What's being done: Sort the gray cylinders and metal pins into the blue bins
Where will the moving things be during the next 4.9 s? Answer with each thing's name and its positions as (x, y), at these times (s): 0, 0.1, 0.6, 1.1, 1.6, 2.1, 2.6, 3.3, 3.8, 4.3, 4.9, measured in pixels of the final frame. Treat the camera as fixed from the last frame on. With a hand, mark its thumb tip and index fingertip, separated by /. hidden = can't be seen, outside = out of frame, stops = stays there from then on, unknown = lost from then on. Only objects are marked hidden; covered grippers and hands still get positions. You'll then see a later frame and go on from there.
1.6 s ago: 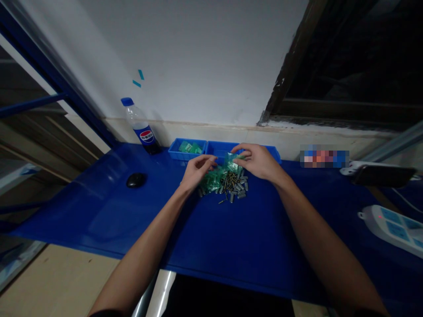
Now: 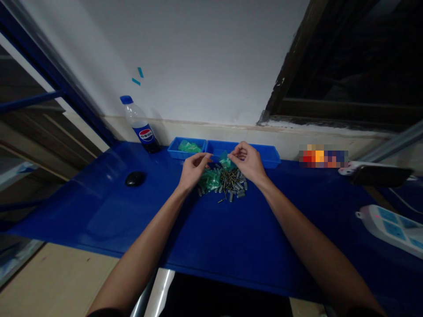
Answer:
green plastic bag: (225, 163) (225, 158) (221, 161) (195, 149) hidden hidden hidden hidden hidden hidden hidden
green plastic bag: hidden hidden hidden hidden (214, 174) (225, 164) (210, 156) (192, 146) hidden hidden hidden
green plastic bag: hidden hidden hidden hidden hidden hidden hidden hidden (211, 178) (222, 163) (193, 147)
left hand: (213, 155)/(213, 157) (215, 157)/(215, 157) (221, 167)/(217, 175) (201, 150)/(203, 150) (207, 154)/(209, 157) (220, 165)/(216, 167) (205, 152)/(199, 164) (203, 152)/(207, 156) (203, 152)/(207, 157) (223, 169)/(215, 176) (202, 149)/(203, 148)
right hand: (228, 156)/(235, 155) (229, 153)/(236, 151) (224, 154)/(233, 153) (220, 167)/(223, 167) (217, 170)/(221, 166) (226, 155)/(227, 150) (219, 166)/(223, 168) (209, 181)/(210, 174) (213, 179)/(213, 170) (220, 156)/(225, 150) (214, 170)/(214, 168)

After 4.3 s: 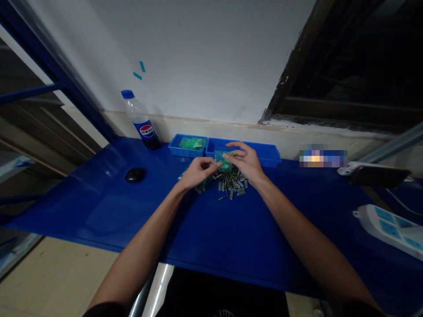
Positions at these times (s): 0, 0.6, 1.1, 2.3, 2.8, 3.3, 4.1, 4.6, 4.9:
green plastic bag: (223, 160) (195, 144) hidden hidden hidden hidden hidden hidden hidden
green plastic bag: hidden hidden (207, 178) (217, 143) (200, 143) (190, 143) hidden hidden hidden
green plastic bag: hidden hidden hidden hidden hidden hidden (199, 168) (207, 163) (186, 141)
left hand: (225, 166)/(216, 174) (204, 147)/(204, 146) (202, 148)/(205, 155) (207, 154)/(208, 150) (201, 149)/(196, 143) (200, 173)/(198, 162) (196, 164)/(192, 152) (206, 163)/(204, 163) (180, 143)/(181, 142)
right hand: (221, 154)/(226, 147) (216, 168)/(215, 165) (207, 182)/(204, 176) (218, 149)/(220, 146) (208, 141)/(203, 139) (196, 150)/(193, 143) (209, 155)/(208, 155) (209, 160)/(210, 159) (210, 152)/(209, 152)

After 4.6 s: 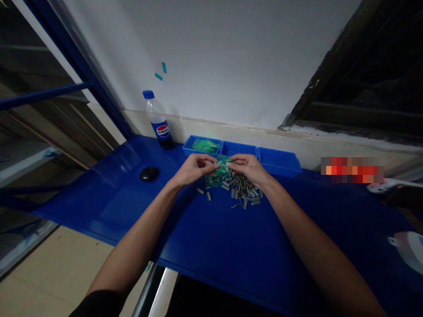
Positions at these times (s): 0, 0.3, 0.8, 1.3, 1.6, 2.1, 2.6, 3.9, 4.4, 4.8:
green plastic bag: (223, 167) (202, 144) (205, 145) hidden hidden hidden hidden hidden hidden hidden
green plastic bag: hidden hidden hidden hidden hidden hidden hidden hidden (219, 163) (207, 138)
left hand: (222, 168)/(219, 167) (196, 145)/(197, 144) (211, 169)/(219, 160) (212, 164)/(217, 163) (210, 154)/(213, 151) (221, 177)/(221, 172) (221, 182)/(221, 174) unknown
right hand: (225, 165)/(226, 164) (226, 156)/(225, 156) (227, 157)/(226, 158) (229, 157)/(228, 158) (225, 162)/(226, 151) (223, 168)/(223, 167) (223, 167)/(223, 167) (218, 144)/(211, 143) (221, 164)/(223, 162) (214, 140)/(208, 139)

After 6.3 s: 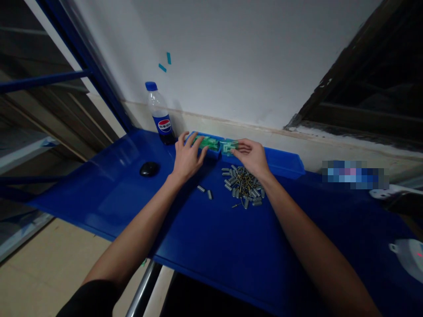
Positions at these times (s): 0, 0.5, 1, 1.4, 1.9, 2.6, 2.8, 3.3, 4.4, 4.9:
green plastic bag: (229, 147) (209, 142) (211, 142) hidden hidden hidden hidden hidden hidden hidden
gray cylinder: (210, 195) (210, 195) (217, 187) hidden hidden hidden hidden hidden hidden hidden
gray cylinder: (201, 188) (201, 188) (218, 185) (232, 182) (253, 179) (250, 165) (249, 161) (248, 153) hidden hidden
left hand: (209, 149)/(207, 142) (212, 169)/(210, 161) (218, 194)/(218, 185) (223, 186)/(226, 184) (254, 183)/(253, 174) (226, 170)/(231, 168) (221, 173)/(225, 170) (223, 172)/(223, 174) (244, 154)/(246, 148) (223, 169)/(229, 169)
right hand: (230, 151)/(230, 146) (218, 148)/(211, 143) (249, 170)/(242, 167) (265, 180)/(258, 177) (259, 184)/(257, 178) (260, 181)/(260, 179) (260, 178)/(260, 175) (264, 173)/(264, 165) (262, 176)/(259, 175) (268, 173)/(261, 173)

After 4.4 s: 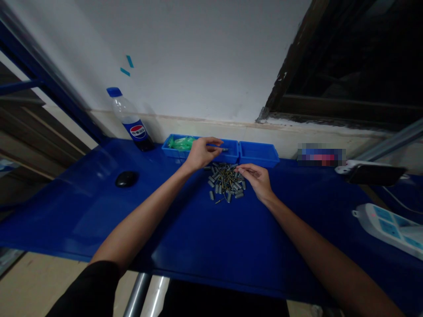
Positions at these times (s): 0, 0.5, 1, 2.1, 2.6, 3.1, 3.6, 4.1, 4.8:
gray cylinder: (211, 195) (211, 195) (211, 195) (211, 195) (209, 194) (222, 169) (219, 151) hidden hidden
left hand: (221, 151)/(223, 145) (204, 168)/(210, 167) (223, 168)/(232, 166) (211, 187)/(216, 175) (209, 196)/(216, 182) (222, 170)/(224, 168) (221, 155)/(222, 151) (208, 177)/(217, 179) (206, 183)/(212, 182)

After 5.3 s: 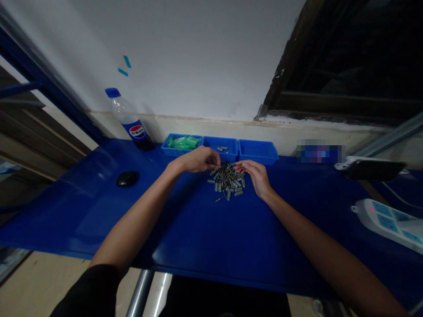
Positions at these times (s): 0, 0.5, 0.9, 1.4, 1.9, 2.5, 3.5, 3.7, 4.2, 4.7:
gray cylinder: (217, 166) (219, 150) hidden hidden hidden hidden hidden hidden hidden hidden
gray cylinder: hidden hidden hidden hidden hidden hidden hidden (223, 167) (218, 147) hidden
left hand: (215, 169)/(218, 168) (217, 151)/(220, 148) (215, 166)/(220, 166) (214, 164)/(220, 160) (213, 162)/(218, 159) (215, 154)/(218, 151) (211, 174)/(215, 174) (219, 169)/(223, 168) (215, 145)/(216, 142) (204, 170)/(210, 170)

